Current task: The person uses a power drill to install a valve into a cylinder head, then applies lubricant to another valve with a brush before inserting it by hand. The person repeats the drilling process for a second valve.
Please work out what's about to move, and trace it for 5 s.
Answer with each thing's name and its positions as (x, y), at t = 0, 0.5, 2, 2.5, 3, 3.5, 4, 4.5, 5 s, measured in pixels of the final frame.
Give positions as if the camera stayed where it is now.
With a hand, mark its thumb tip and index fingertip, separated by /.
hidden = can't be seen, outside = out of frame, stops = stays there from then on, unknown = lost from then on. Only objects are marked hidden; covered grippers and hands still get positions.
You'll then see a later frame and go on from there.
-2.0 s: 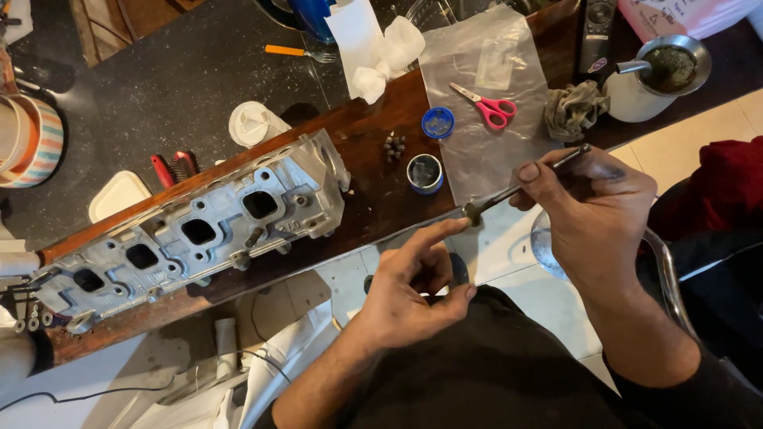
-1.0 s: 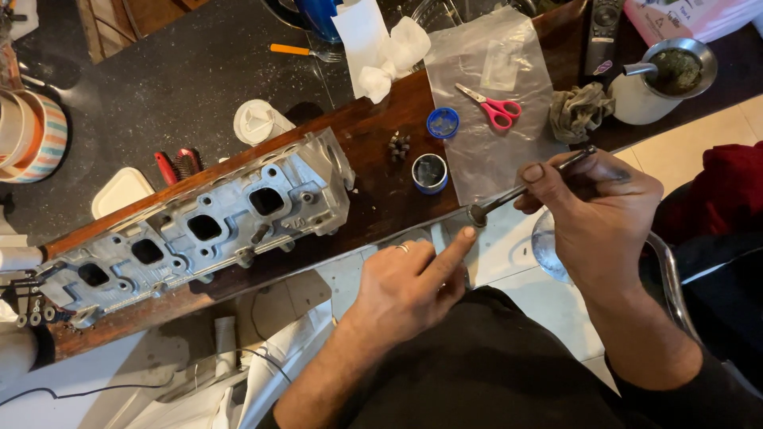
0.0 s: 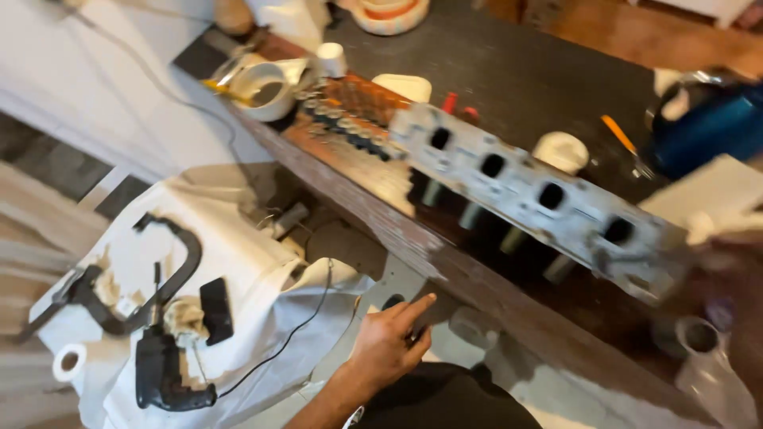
dark metal engine valve: (474, 220) (247, 83) hidden hidden (556, 87) (519, 150) (497, 181) (494, 186) (492, 178)
left hand: (427, 331)/(433, 297) (297, 298)/(294, 269) (279, 259)/(277, 237) (292, 246)/(292, 228) (338, 246)/(339, 225) (367, 243)/(369, 225) (374, 246)/(373, 230) (375, 246)/(375, 231) (372, 254)/(370, 236)
right hand: (650, 233)/(629, 243) (246, 85)/(247, 74) (287, 107)/(294, 105) (287, 94)/(300, 90) (550, 96)/(558, 84) (517, 157)/(511, 159) (488, 189)/(488, 188) (486, 195)/(487, 201) (488, 190)/(499, 195)

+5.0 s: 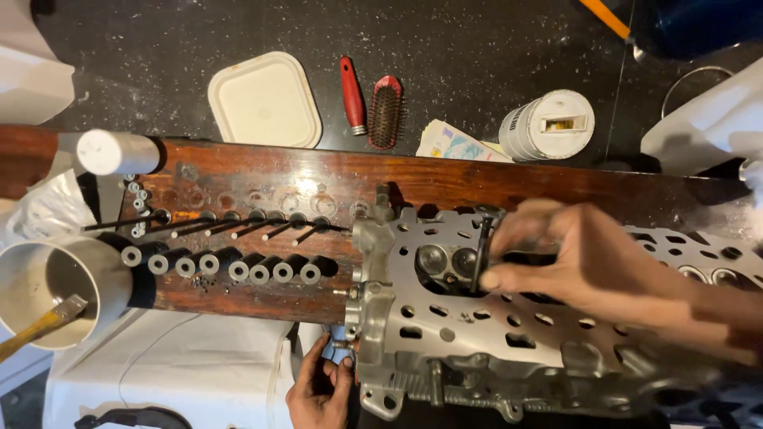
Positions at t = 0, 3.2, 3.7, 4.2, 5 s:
right hand: (493, 291)/(506, 279) (519, 165)/(503, 90) (507, 179)/(491, 103) (495, 214)/(480, 134) (484, 205)/(478, 160)

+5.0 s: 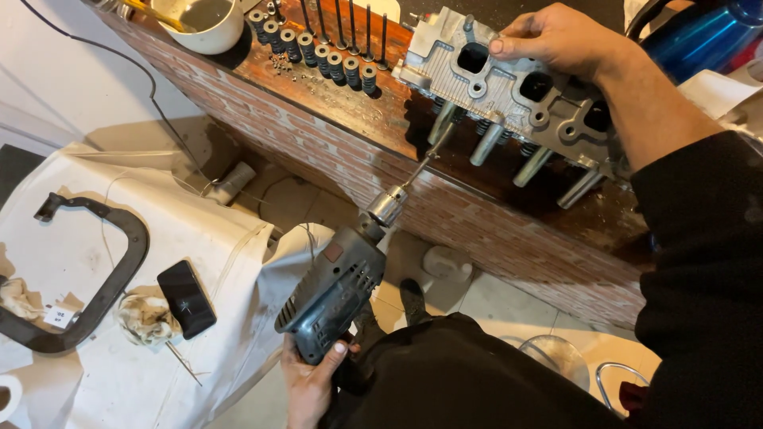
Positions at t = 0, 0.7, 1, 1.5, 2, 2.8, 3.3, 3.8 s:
black corded power drill: (335, 292) (345, 295) (346, 296) (359, 298) (365, 296) (371, 299) (367, 300) (365, 297)
left hand: (342, 348)/(318, 319) (355, 354)/(331, 323) (358, 355)/(334, 326) (373, 356)/(342, 333) (384, 350)/(365, 333) (387, 350)/(355, 328) (383, 353)/(353, 332) (381, 349)/(352, 328)

